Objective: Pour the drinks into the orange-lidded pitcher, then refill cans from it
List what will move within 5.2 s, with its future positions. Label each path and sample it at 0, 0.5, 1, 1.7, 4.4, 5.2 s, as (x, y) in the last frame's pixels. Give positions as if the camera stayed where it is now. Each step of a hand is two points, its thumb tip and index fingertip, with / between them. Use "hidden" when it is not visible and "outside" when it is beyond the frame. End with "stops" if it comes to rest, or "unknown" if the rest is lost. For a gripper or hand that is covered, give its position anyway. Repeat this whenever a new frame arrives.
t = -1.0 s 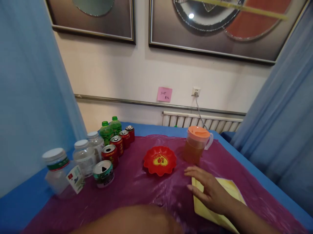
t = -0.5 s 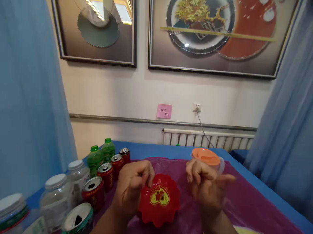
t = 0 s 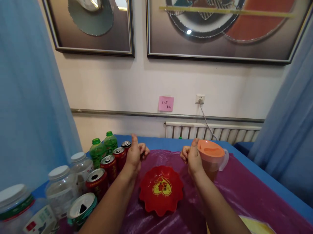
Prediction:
green drink can: (83, 211) (83, 211) (83, 211) (83, 211) hidden (179, 176)
left hand: (133, 133)/(141, 154) (137, 133)/(144, 155) (141, 134)/(144, 155) (180, 164)/(176, 167) unknown
right hand: (199, 140)/(187, 158) (196, 140)/(186, 159) (192, 141)/(184, 160) (188, 200)/(199, 214) outside (175, 195)/(184, 169)

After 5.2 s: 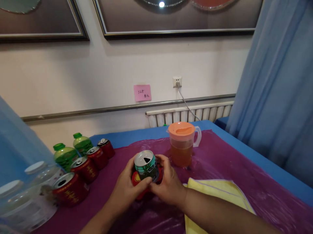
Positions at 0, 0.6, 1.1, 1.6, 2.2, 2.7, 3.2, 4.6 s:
green drink can: (146, 166) (136, 172) (133, 169) (132, 167) (132, 168) (133, 169) (133, 170) (132, 174)
orange-lidded pitcher: (181, 144) (181, 144) (181, 144) (181, 144) (181, 144) (181, 144) (182, 145) (167, 151)
folded yellow cloth: (218, 201) (218, 201) (226, 212) (253, 191) (184, 204) stops
left hand: (150, 176)/(143, 155) (141, 180)/(140, 162) (141, 173)/(136, 160) (140, 169)/(135, 158) (141, 172)/(135, 159) (142, 174)/(136, 161) (142, 175)/(137, 160) (143, 183)/(139, 165)
right hand: (145, 184)/(155, 158) (144, 192)/(150, 167) outside/(196, 225) (266, 177)/(264, 181) (204, 118)/(197, 119) (200, 132)/(205, 130) (197, 129)/(200, 139) (171, 126)/(178, 133)

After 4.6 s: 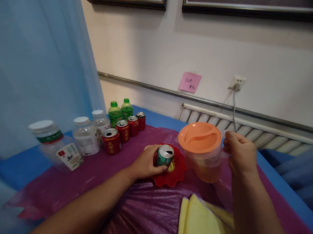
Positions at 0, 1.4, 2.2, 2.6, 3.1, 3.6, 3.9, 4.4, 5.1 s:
orange-lidded pitcher: (204, 153) (196, 158) (195, 160) stops
right hand: (226, 131)/(227, 142) (213, 134)/(220, 148) (211, 136)/(219, 149) (210, 136)/(219, 150) stops

